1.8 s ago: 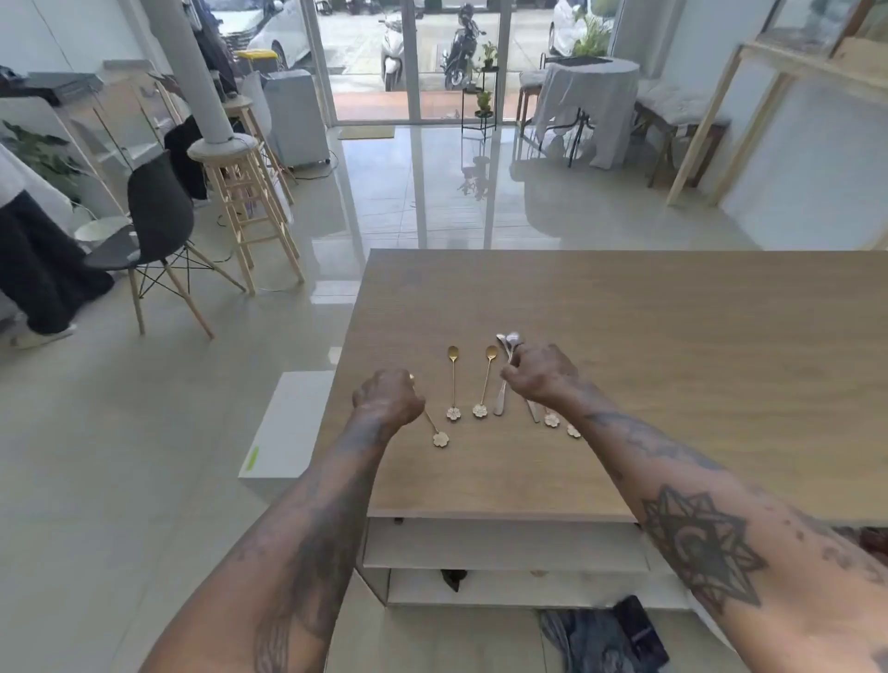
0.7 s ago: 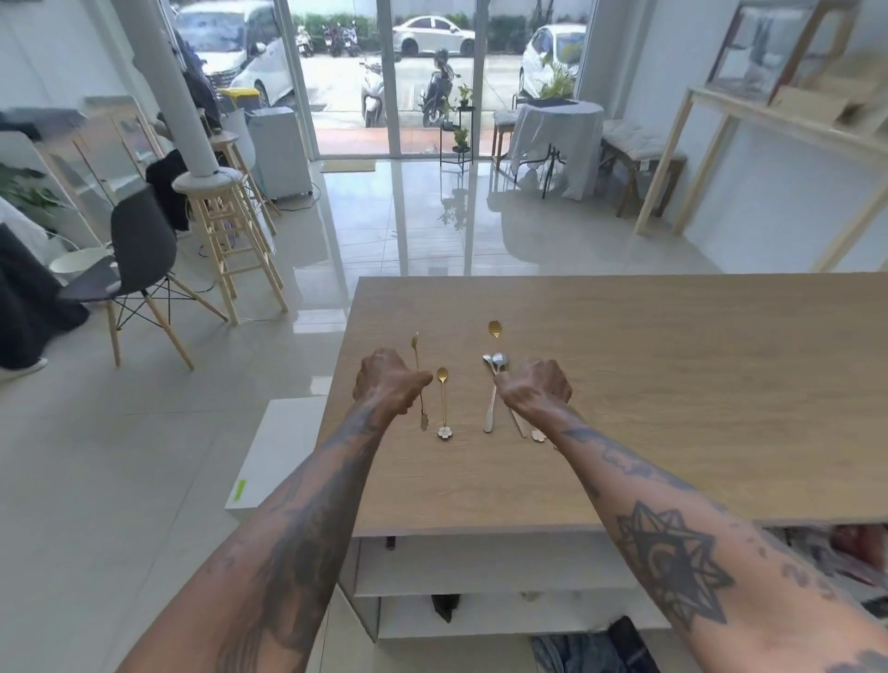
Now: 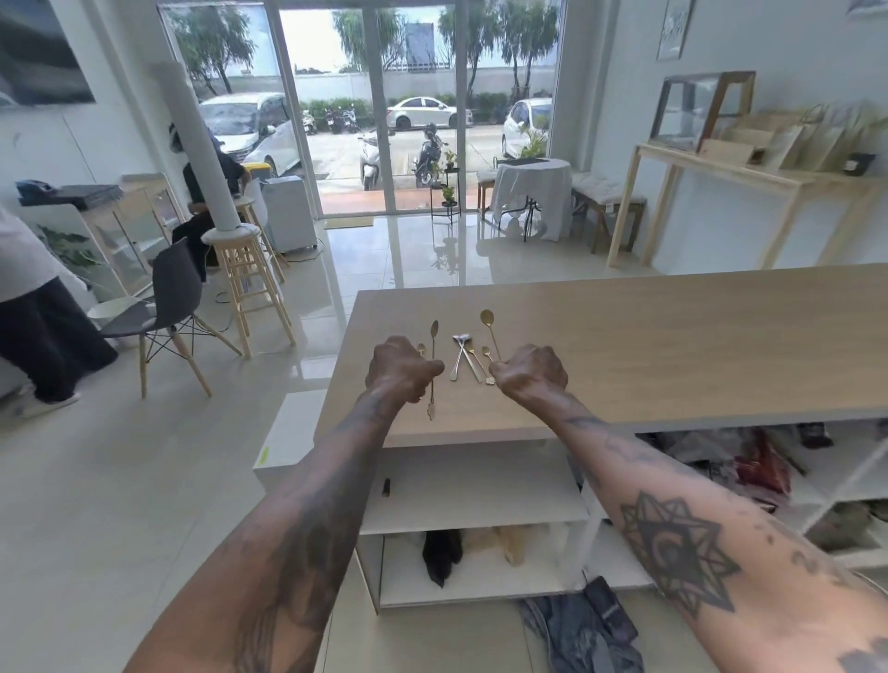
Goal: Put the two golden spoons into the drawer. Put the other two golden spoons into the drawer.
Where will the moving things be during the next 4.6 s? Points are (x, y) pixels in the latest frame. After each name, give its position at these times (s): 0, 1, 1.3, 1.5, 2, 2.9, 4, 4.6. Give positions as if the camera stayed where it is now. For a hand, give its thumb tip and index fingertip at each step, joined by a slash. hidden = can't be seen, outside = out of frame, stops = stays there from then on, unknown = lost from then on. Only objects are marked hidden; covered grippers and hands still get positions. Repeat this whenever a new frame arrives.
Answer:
golden spoon with flower handle: (433, 368) (427, 507) (427, 488) stops
golden spoon with flower handle: (497, 351) (469, 501) (446, 483) stops
golden spoon with flower handle: (479, 362) (479, 362) (479, 362) (479, 362) (479, 362) (479, 362) (479, 358) (481, 328)
left hand: (439, 364)/(427, 375) (424, 512)/(422, 520) (424, 487)/(421, 500) (426, 488)/(419, 497) (418, 491)/(410, 507) (362, 361)/(356, 370) (422, 360)/(416, 368) (423, 339)/(420, 349)
right hand: (493, 359)/(505, 378) (473, 512)/(479, 525) (451, 495)/(453, 501) (448, 492)/(452, 497) (472, 490)/(477, 499) (553, 386)/(556, 399) (487, 360)/(489, 365) (484, 338)/(490, 344)

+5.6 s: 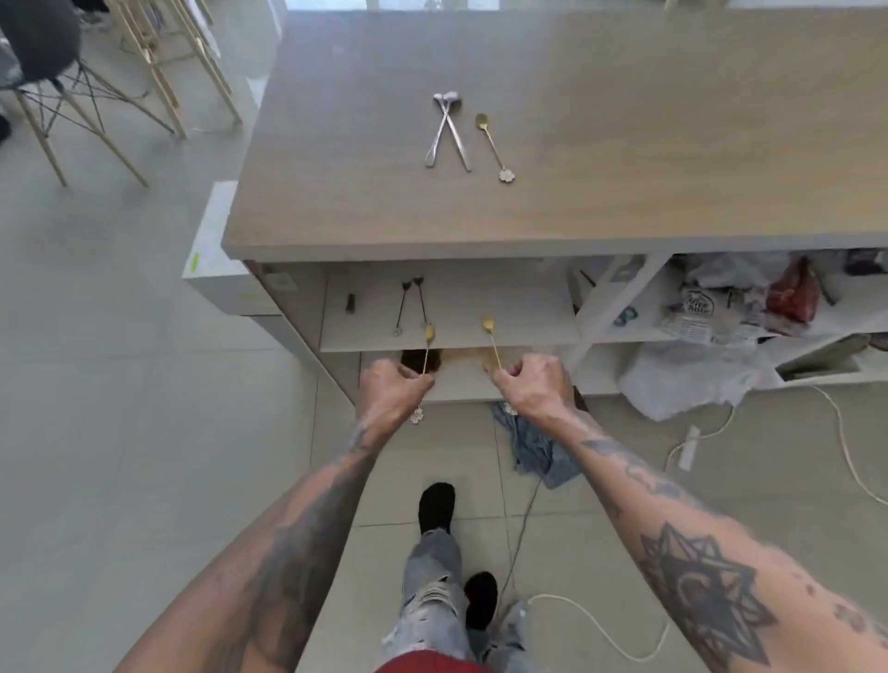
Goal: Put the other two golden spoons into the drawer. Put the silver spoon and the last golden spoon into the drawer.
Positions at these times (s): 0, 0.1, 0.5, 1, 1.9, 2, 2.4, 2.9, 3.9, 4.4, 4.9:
golden spoon with flower handle: (423, 372) (416, 379) (409, 330) (412, 307) stops
golden spoon with flower handle: (498, 364) (490, 366) (448, 328) (438, 302) stops
golden spoon with flower handle: (494, 148) (494, 148) (494, 148) (494, 148) (494, 148) (494, 148) (494, 148) (494, 145) (520, 15) (509, 208) (475, 361)
pair of long silver spoons: (447, 129) (447, 129) (447, 129) (447, 129) (447, 129) (447, 129) (447, 129) (453, 138) (438, 37) (432, 228) (421, 373)
left hand: (429, 380)/(423, 397) (421, 385)/(416, 402) (412, 329)/(401, 340) (411, 306)/(396, 308) (380, 170)/(379, 181) (394, 119)/(392, 134) (434, 102)/(429, 117) (458, 115)/(443, 124) (442, 12)/(445, 26) (437, 207)/(435, 219) (424, 367)/(424, 373)
right hand: (497, 370)/(507, 387) (490, 374)/(501, 395) (452, 334)/(463, 343) (447, 305)/(451, 312) (610, 150)/(609, 173) (615, 109)/(611, 137) (522, 110)/(525, 122) (497, 140)/(501, 154) (519, 8)/(517, 31) (505, 198)/(508, 230) (472, 353)/(474, 366)

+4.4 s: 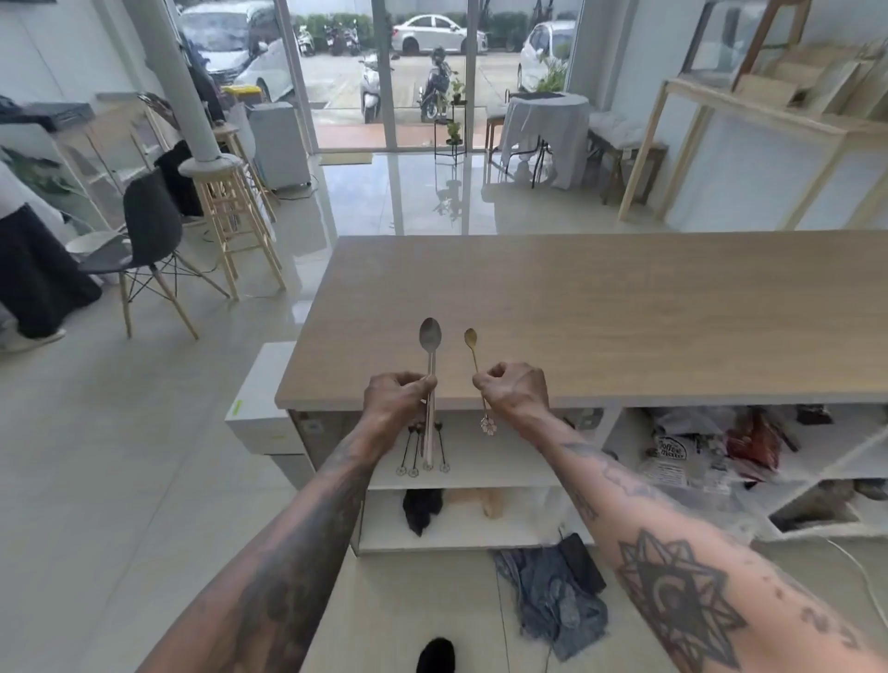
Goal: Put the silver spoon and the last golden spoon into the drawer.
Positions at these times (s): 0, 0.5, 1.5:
golden spoon with flower handle: (480, 382) (466, 497) (462, 451)
pair of long silver spoons: (430, 391) (420, 509) (433, 450)
left hand: (434, 379)/(432, 386) (423, 503)/(423, 509) (432, 443)/(430, 448)
right hand: (478, 376)/(481, 396) (463, 490)/(465, 502) (469, 448)/(469, 455)

